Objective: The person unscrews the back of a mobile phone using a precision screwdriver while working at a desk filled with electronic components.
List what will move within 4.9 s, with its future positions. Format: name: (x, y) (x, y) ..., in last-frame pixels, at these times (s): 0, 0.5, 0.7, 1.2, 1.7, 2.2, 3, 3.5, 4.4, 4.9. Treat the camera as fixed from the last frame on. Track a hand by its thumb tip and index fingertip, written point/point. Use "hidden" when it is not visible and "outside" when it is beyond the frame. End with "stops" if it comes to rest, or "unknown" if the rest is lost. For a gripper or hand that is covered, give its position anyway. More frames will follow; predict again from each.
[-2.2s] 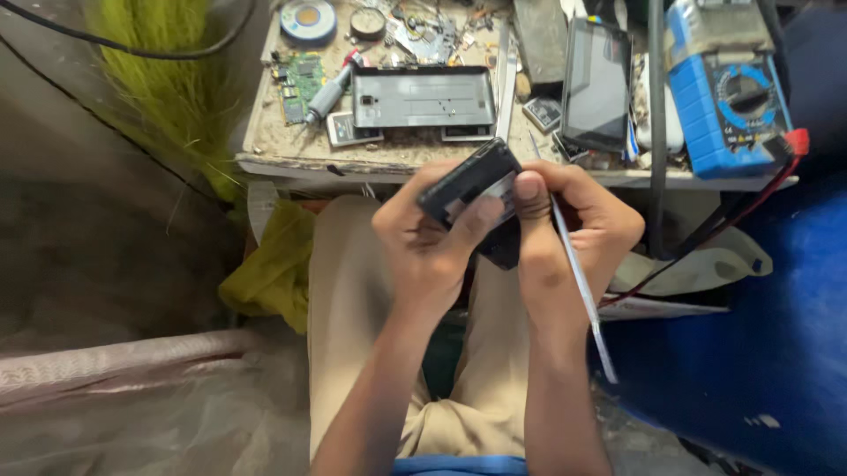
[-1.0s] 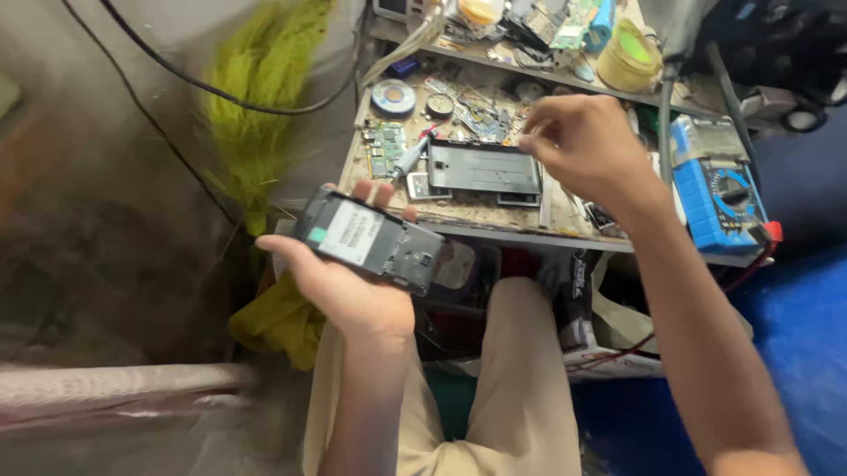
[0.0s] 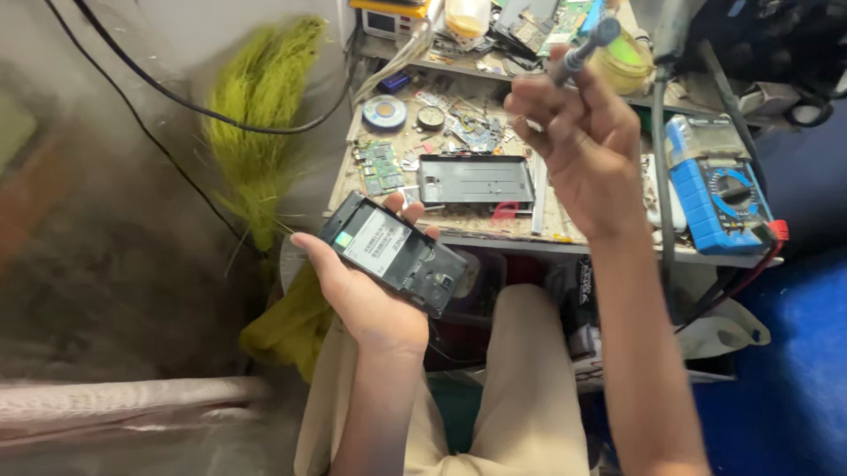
black phone with white barcode label: (393, 254) (398, 247) (399, 245) (402, 243) (413, 246) (479, 266) (483, 271) (480, 268) stops
gray precision screwdriver: (580, 56) (546, 142) (532, 141) (534, 143) (573, 151) (562, 211) (574, 219) (581, 222) (579, 227) (573, 223)
left hand: (292, 240)/(367, 195) (299, 236)/(371, 188) (298, 235)/(369, 187) (302, 234)/(371, 187) (323, 224)/(390, 182) (403, 205)/(490, 193) (401, 205)/(500, 196) (399, 206)/(495, 195) stops
right hand: (567, 103)/(558, 62) (521, 142)/(522, 127) (515, 141)/(525, 125) (516, 142)/(533, 131) (557, 153)/(600, 117) (563, 203)/(598, 192) (569, 208)/(601, 209) (571, 210)/(616, 212) (562, 213)/(613, 217) (552, 218)/(613, 210)

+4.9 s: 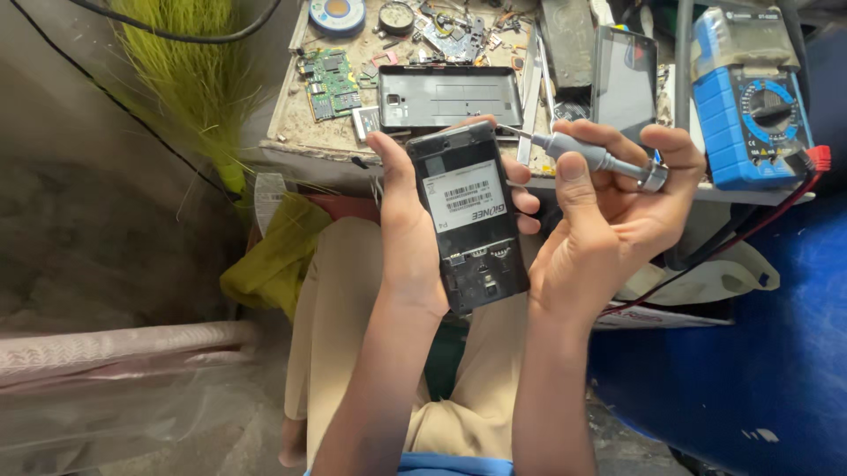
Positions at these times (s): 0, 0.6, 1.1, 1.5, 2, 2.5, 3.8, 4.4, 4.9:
gray precision screwdriver: (593, 156) (571, 149) (572, 150) (571, 152) (570, 154) (577, 156) (589, 159) (583, 165) (577, 178)
left hand: (365, 139)/(488, 122) (386, 137)/(489, 142) (384, 138)/(488, 144) (387, 137)/(489, 143) (386, 138)/(487, 144) (389, 140)/(484, 146) (407, 137)/(495, 161) (412, 135)/(494, 163) (417, 138)/(481, 162)
right hand: (564, 151)/(649, 136) (550, 153)/(612, 129) (563, 151)/(618, 126) (561, 149)/(615, 124) (560, 153)/(615, 126) (552, 152)/(617, 127) (570, 152)/(611, 142) (557, 141)/(589, 161) (550, 160)/(568, 155)

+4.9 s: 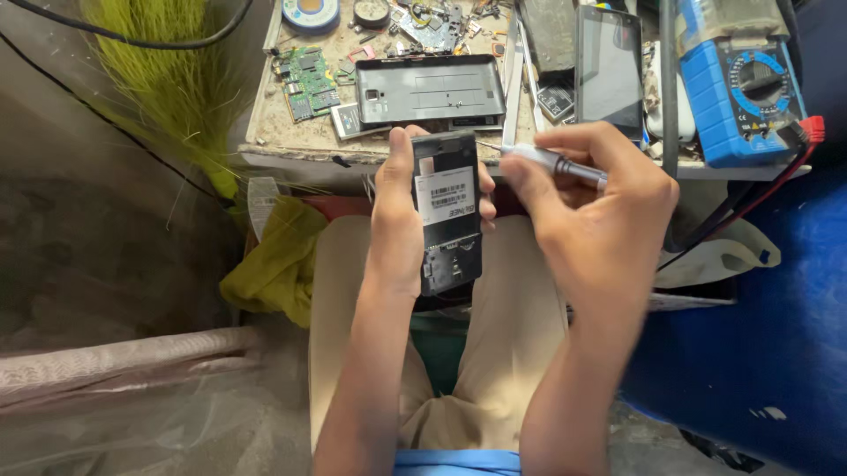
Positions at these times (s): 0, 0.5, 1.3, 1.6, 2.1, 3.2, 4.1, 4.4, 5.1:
gray precision screwdriver: (551, 164) (539, 173) (531, 180) stops
right hand: (522, 147)/(540, 141) (517, 171)/(528, 150) (505, 166)/(529, 166) (506, 168)/(533, 167) (507, 165)/(526, 158) (500, 183)/(521, 155) (519, 186)/(529, 152) (513, 181)/(534, 165) (516, 183)/(524, 168)

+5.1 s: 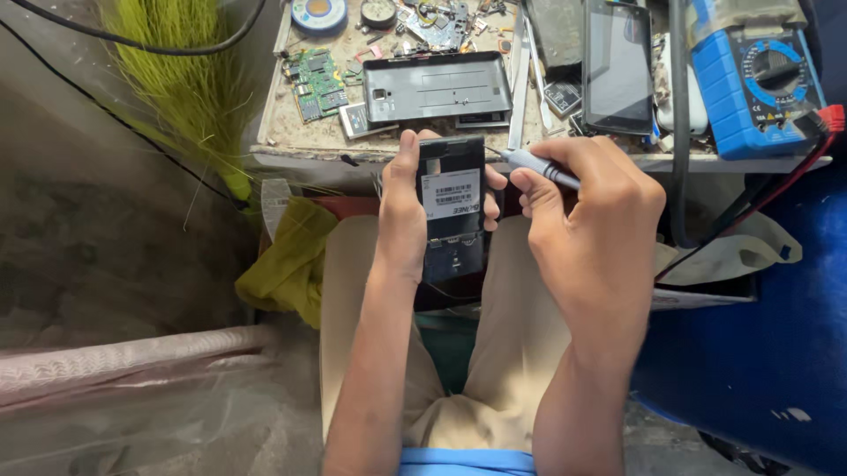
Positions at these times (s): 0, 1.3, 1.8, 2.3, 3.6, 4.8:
right hand: (528, 171)/(536, 156) (516, 170)/(531, 146) (516, 177)/(520, 150) (512, 162)/(530, 146) (529, 175)/(544, 149) (510, 163)/(532, 144)

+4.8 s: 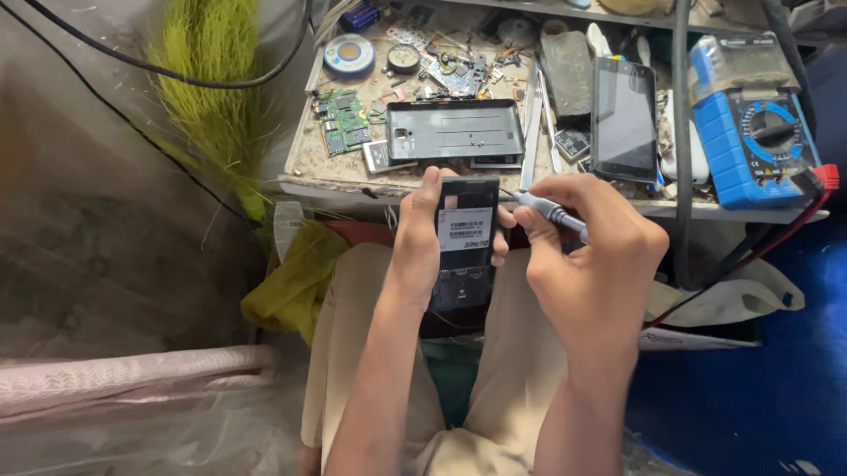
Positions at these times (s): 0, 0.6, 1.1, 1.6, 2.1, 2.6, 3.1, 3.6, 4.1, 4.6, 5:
right hand: (523, 206)/(545, 191) (526, 211)/(549, 196) (526, 214)/(550, 194) (532, 220)/(552, 200) (535, 224)/(551, 203) (531, 221)/(550, 195) (533, 221)/(551, 198) (534, 218)/(551, 196) (540, 211)/(557, 193) (541, 218)/(558, 193) (533, 208)/(547, 207)

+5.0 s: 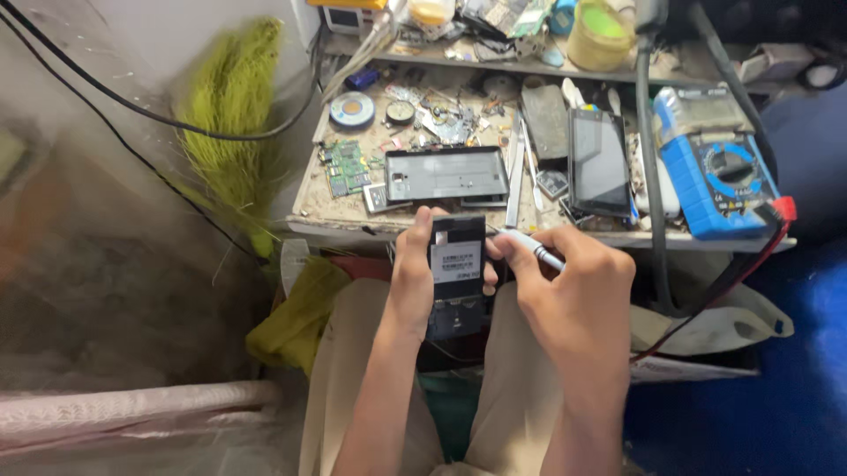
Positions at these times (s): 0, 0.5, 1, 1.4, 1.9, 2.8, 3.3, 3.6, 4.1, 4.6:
right hand: (508, 241)/(520, 240) (511, 247)/(523, 229) (502, 234)/(522, 244) (509, 253)/(519, 231) (497, 245)/(514, 245) (498, 240)/(522, 231) (504, 233)/(523, 242) (498, 247)/(513, 225) (492, 243)/(508, 232) (497, 240)/(508, 234)

